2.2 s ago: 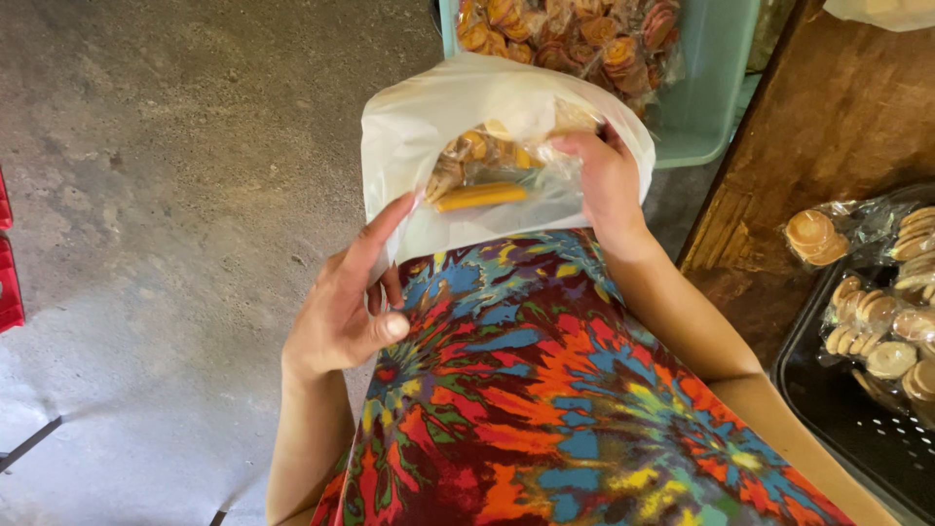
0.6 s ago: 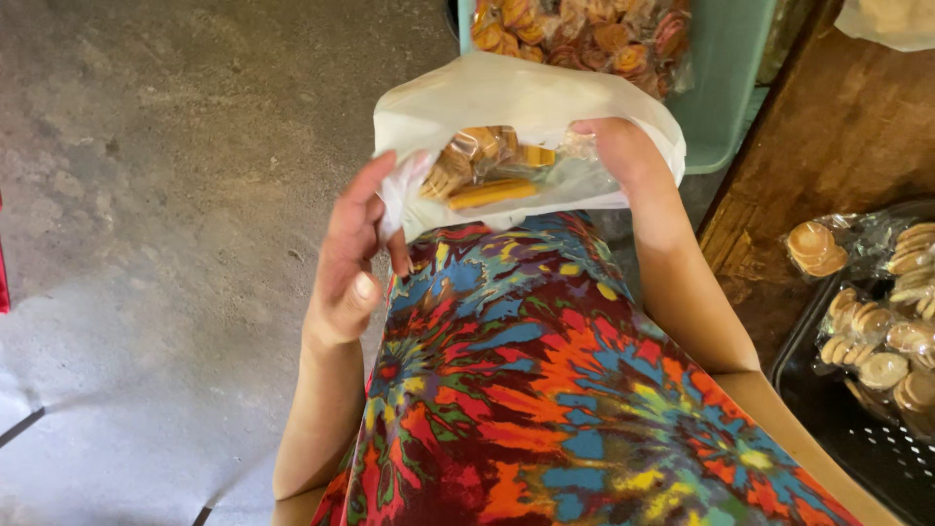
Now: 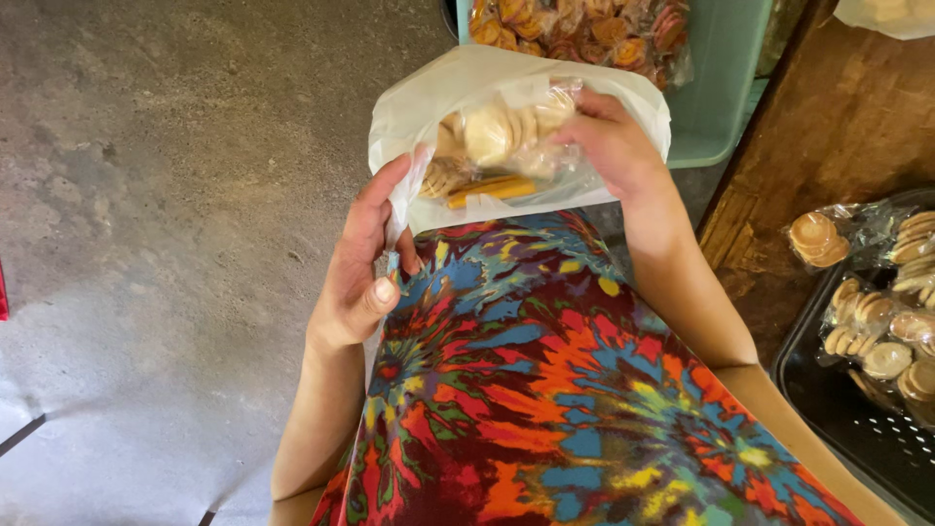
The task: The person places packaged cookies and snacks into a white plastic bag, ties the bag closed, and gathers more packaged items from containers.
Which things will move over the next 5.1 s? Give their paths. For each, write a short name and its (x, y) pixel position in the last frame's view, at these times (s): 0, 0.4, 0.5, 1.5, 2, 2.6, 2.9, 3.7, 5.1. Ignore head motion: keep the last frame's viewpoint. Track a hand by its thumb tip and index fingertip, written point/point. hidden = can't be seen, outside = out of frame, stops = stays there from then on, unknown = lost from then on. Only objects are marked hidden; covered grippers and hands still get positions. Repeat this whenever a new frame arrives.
white plastic bag: (519, 134) (509, 129) (505, 128) (571, 70) outside outside outside hidden hidden
packet of pale round cookies: (511, 131) (539, 118) (534, 116) (620, 96) (931, 97) outside outside hidden hidden
left hand: (390, 290)/(401, 160) (384, 290)/(394, 160) (380, 289)/(391, 160) (411, 167)/(473, 97) unknown
right hand: (567, 131)/(559, 111) (566, 117)/(557, 97) (561, 114)/(551, 91) (642, 72)/(636, 51) outside outside outside unknown

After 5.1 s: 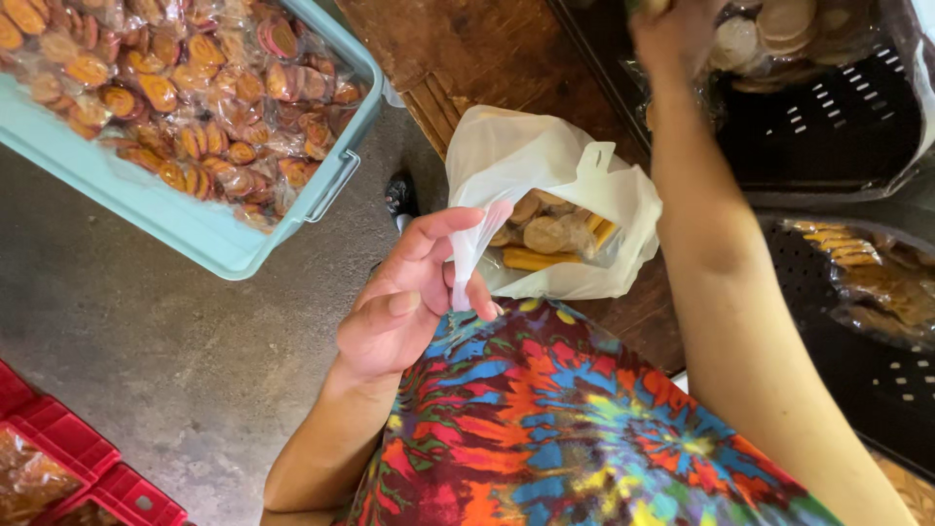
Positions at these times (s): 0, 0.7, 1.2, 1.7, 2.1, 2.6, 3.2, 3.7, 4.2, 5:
white plastic bag: (552, 205) (717, 303) (773, 311) (767, 274) (761, 269) (747, 284) (804, 331) (744, 302) (735, 295) (790, 315)
packet of brown round cookies: hidden (663, 292) (762, 280) (762, 280) (762, 280) (762, 280) (762, 280) hidden hidden hidden
bunch of yellow biscuit packets: hidden hidden hidden (832, 282) (822, 263) (816, 317) (826, 359) (687, 303) stops
packet of brown biscuits: hidden hidden (912, 311) (912, 311) (912, 311) (912, 311) (912, 311) (912, 311) (833, 294) (920, 384)
left hand: (403, 302)/(478, 213) (561, 365)/(622, 273) (667, 329)/(694, 243) (680, 317)/(690, 217) (673, 289)/(683, 208) (665, 297)/(681, 219) (728, 372)/(752, 268) (635, 330)/(671, 223) (623, 335)/(655, 237) (712, 377)/(719, 255)

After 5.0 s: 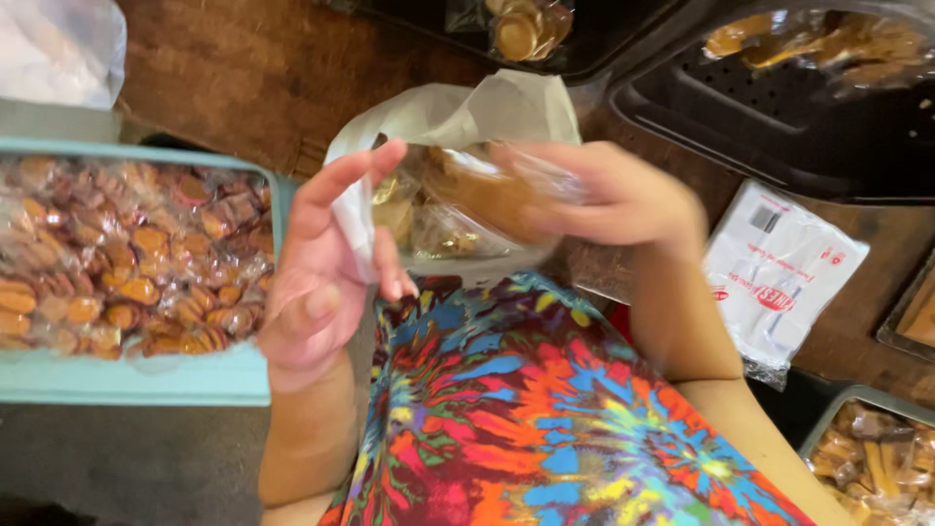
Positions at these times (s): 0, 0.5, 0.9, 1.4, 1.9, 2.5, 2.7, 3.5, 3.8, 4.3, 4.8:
white plastic bag: (453, 175) (478, 166) (456, 154) (471, 125) (493, 134) (488, 128) (460, 130) (477, 145) (500, 139) (486, 150) (490, 143)
packet of brown biscuits: (489, 187) (428, 125) (428, 125) (428, 125) (428, 125) (428, 125) hidden hidden hidden hidden hidden
bunch of yellow square cookie packets: hidden hidden hidden (761, 121) (740, 154) (718, 152) (634, 159) (348, 135) (353, 142) (328, 127) (473, 137)
packet of tan square biscuits: hidden hidden hidden (844, 99) (807, 131) (821, 166) (765, 158) (599, 142) (688, 93) (497, 137) hidden
left hand: (320, 301)/(358, 161) (280, 232)/(319, 116) (262, 292)/(299, 158) (306, 231)/(347, 119) (336, 232)/(378, 130) (382, 231)/(396, 129) (491, 243)/(447, 99) (297, 202)/(325, 133) (301, 182)/(341, 134) (330, 199)/(281, 123) (442, 222)/(435, 172)
right hand: (552, 213)/(536, 144) (750, 70)/(793, 47) (790, 44)/(826, 27) (820, 108)/(816, 88) (792, 145)/(785, 109) (795, 172)/(801, 133) (715, 187)/(712, 141) (628, 91)/(602, 91) (760, 65)/(703, 66) (527, 164)/(535, 118) (629, 110)/(620, 121)

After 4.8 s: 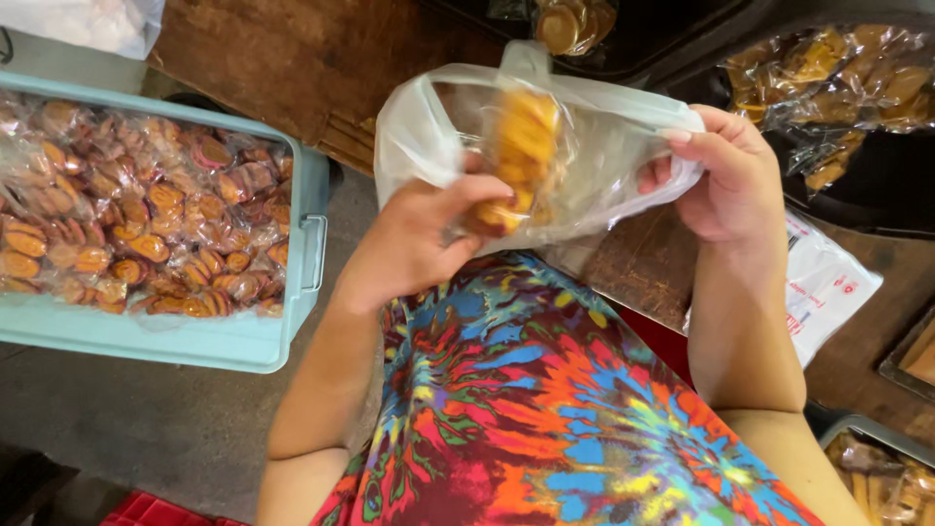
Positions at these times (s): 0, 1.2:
white plastic bag: (533, 161) (469, 204)
left hand: (476, 234)/(477, 185) (543, 157)/(557, 115)
right hand: (677, 141)/(666, 151) (501, 176)/(543, 68)

